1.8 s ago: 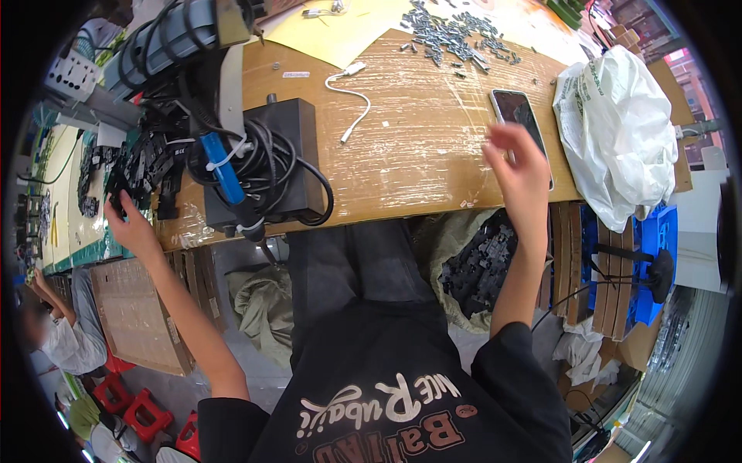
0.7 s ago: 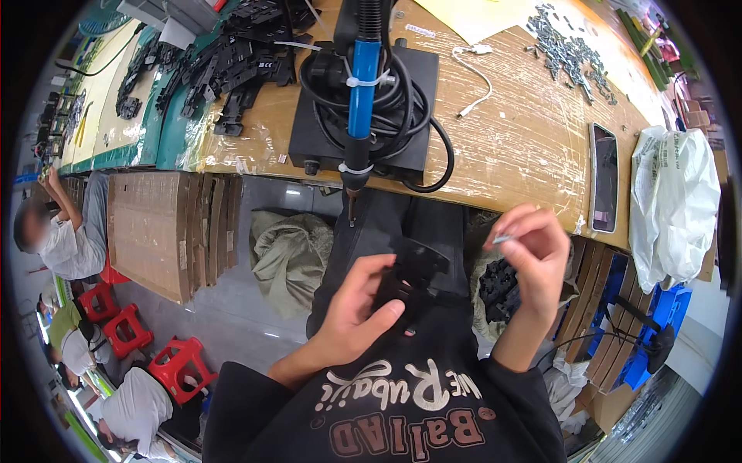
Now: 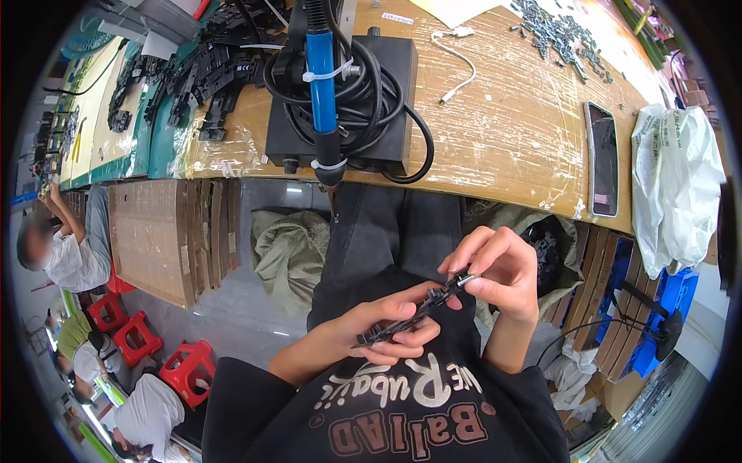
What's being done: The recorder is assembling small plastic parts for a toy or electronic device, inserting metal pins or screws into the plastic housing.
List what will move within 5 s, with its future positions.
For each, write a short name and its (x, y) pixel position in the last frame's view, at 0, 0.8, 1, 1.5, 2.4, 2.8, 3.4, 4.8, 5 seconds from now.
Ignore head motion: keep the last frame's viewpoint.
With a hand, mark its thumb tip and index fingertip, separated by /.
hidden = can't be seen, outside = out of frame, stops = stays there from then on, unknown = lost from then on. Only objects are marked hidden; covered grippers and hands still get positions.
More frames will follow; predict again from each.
black plastic toy chassis: (415, 310) (409, 308) (385, 345) (363, 305) (363, 278) (362, 278) (360, 276) (360, 270) (361, 269)
small metal pin: (468, 279) (456, 273) (439, 307) (377, 253) (358, 218) (356, 217) (356, 215) (354, 211) (355, 208)
left hand: (414, 303)/(457, 303) (409, 305)/(450, 303) (400, 322)/(441, 334) (375, 288)/(371, 266) (366, 256)/(354, 239) (365, 255)/(354, 238) (364, 253)/(352, 237) (361, 249)/(348, 230) (362, 246)/(347, 224)
right hand: (468, 286)/(478, 273) (458, 278)/(470, 270) (444, 310)/(454, 299) (404, 270)/(404, 253) (388, 308)/(385, 274) (387, 308)/(386, 273) (383, 304)/(380, 273) (382, 301)/(381, 270) (386, 297)/(382, 266)

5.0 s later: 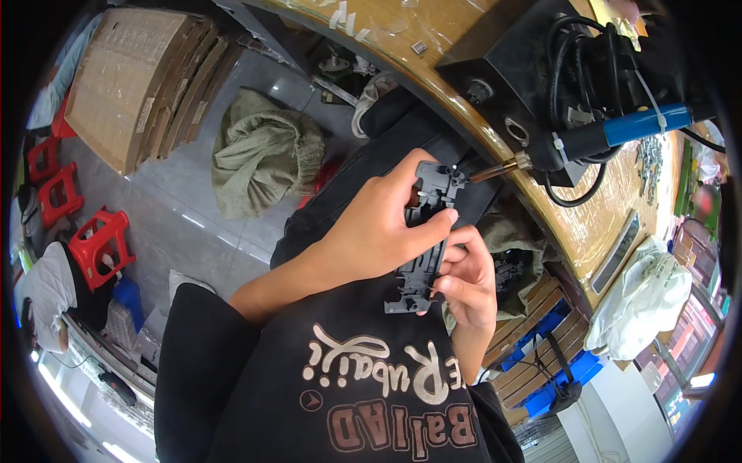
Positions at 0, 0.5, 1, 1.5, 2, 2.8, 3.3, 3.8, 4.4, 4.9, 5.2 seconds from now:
black plastic toy chassis: (424, 238) (428, 244) (428, 242) (433, 243) (453, 271) (421, 240) (425, 237) (425, 237) (487, 249) hidden hidden
small metal pin: (454, 169) (457, 170) (457, 169) (456, 178) (472, 224) (430, 167) (438, 161) (439, 160) hidden hidden hidden
left hand: (447, 217)/(437, 181) (454, 216)/(444, 185) (454, 214)/(442, 189) (454, 224)/(446, 200) (474, 262)/(470, 242) (433, 207)/(428, 191) (445, 208)/(436, 186) (443, 206)/(436, 185) (373, 161)/(364, 138) unknown
right hand: (437, 281)/(442, 243) (446, 287)/(454, 246) (446, 285)/(453, 245) (448, 279)/(450, 247) (458, 292)/(462, 270) (442, 269)/(442, 242) (444, 269)/(446, 237) (444, 272)/(447, 239) (484, 266)/(495, 256) (515, 298)/(528, 305) (602, 314)/(612, 320)

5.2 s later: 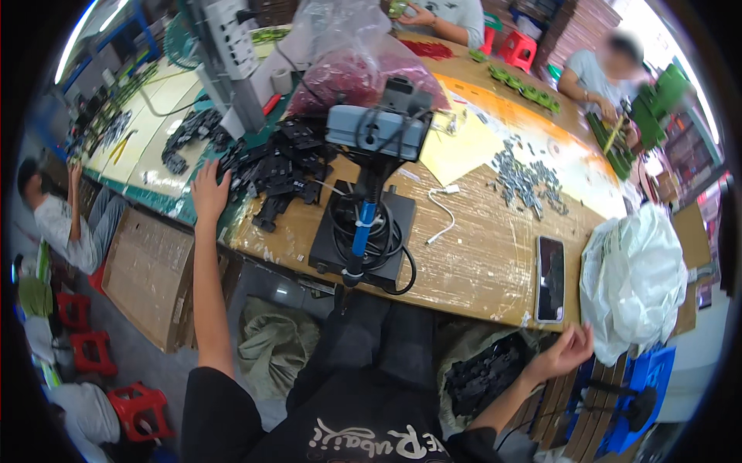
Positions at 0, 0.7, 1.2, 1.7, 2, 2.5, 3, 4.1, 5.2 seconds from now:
black plastic toy chassis: (225, 164) (201, 164) (191, 250) (466, 333) (465, 281) (476, 280) (464, 260) (464, 265) (466, 266)
small metal pin: hidden hidden hidden (480, 184) (478, 224) (489, 235) (504, 224) (490, 226) (493, 228)
left hand: (223, 174)/(211, 162) (205, 170)/(199, 164) (194, 278)/(178, 263) (465, 345)/(459, 311) (467, 272)/(458, 255) (469, 279)/(454, 270) (462, 277)/(443, 277) (462, 284)/(442, 284) (463, 286)/(443, 285)
right hand: (570, 329)/(588, 323) (490, 187)/(489, 182) (492, 182)/(492, 177) (485, 188)/(482, 180) (483, 228)/(485, 220) (492, 241)/(494, 230) (508, 225)/(514, 218) (494, 231)/(502, 225) (497, 232)/(512, 219)

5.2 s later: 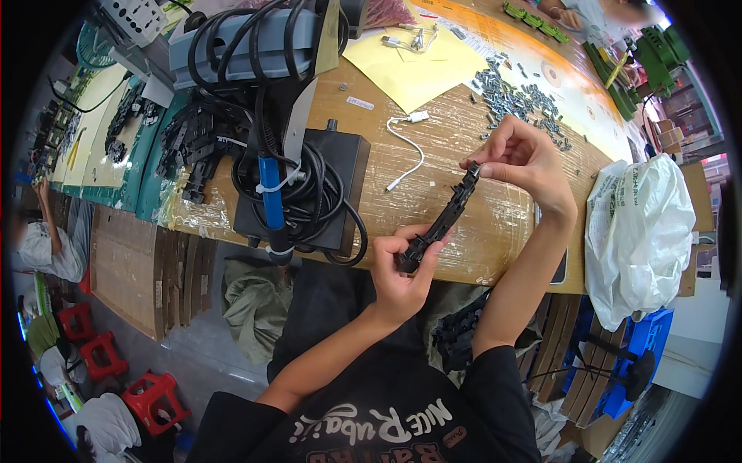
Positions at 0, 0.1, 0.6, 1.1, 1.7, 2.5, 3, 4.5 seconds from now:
black plastic toy chassis: (442, 220) (441, 220) (443, 223) (436, 217) (437, 218) (438, 225) (443, 236) (305, 330)
small metal pin: (477, 169) (475, 168) (468, 167) (449, 157) (452, 156) (454, 163) (468, 174) hidden
left hand: (438, 246)/(410, 247) (439, 246)/(410, 248) (446, 250)/(416, 251) (445, 246)/(418, 250) (445, 247)/(416, 252) (445, 255)/(417, 259) (445, 262)/(417, 264) (307, 329)/(304, 311)
right hand: (482, 174)/(502, 156) (480, 172)/(499, 155) (471, 169)/(479, 152) (455, 160)/(455, 135) (459, 159)/(458, 133) (458, 168)/(464, 148) (469, 179)/(467, 166) (361, 307)/(359, 288)

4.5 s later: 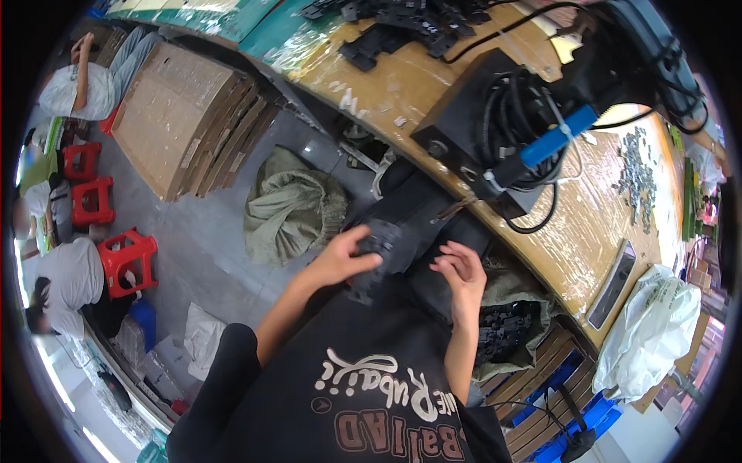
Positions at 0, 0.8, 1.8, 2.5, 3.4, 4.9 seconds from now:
black plastic toy chassis: (373, 260) (383, 270) (420, 280) (420, 272) (424, 280) (446, 307)
left hand: (379, 261)/(380, 240) (390, 273)/(381, 253) (334, 214)/(336, 207) (339, 214)/(338, 208) (321, 207)/(320, 198) (460, 307)/(462, 298)
right hand: (444, 264)/(450, 246) (413, 281)/(414, 258) (422, 287)/(434, 280) (418, 284)/(430, 272) (428, 281)/(436, 271) (606, 272)/(631, 277)

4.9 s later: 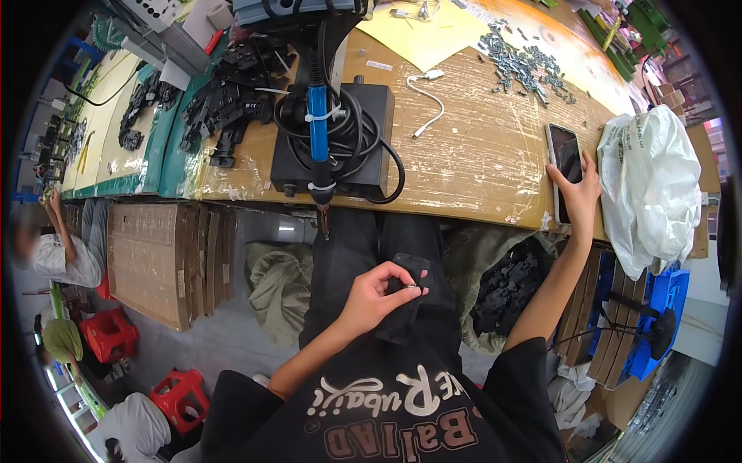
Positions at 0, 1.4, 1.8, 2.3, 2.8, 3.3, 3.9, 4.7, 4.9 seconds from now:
black plastic toy chassis: (401, 299) (407, 297) (392, 316) (392, 325) (381, 324) (346, 327) (347, 284) (348, 288) (345, 291)
small metal pin: (412, 287) (428, 278) (436, 286) (428, 297) (420, 301) (377, 300) (349, 233) (352, 234) (345, 235)
left hand: (414, 291)/(411, 283) (416, 296)/(409, 280) (403, 295)/(426, 282) (407, 303)/(437, 298) (391, 299)/(431, 306) (357, 311)/(379, 309) (346, 263)/(338, 263) (353, 271)/(343, 261) (350, 276)/(342, 261)
right hand: (553, 168)/(586, 153) (435, 283)/(434, 276) (442, 289)/(446, 282) (435, 300)/(439, 292) (427, 302)/(436, 292) (381, 301)/(388, 290) (361, 322)/(363, 298) (356, 326)/(361, 300) (353, 326)/(360, 301)

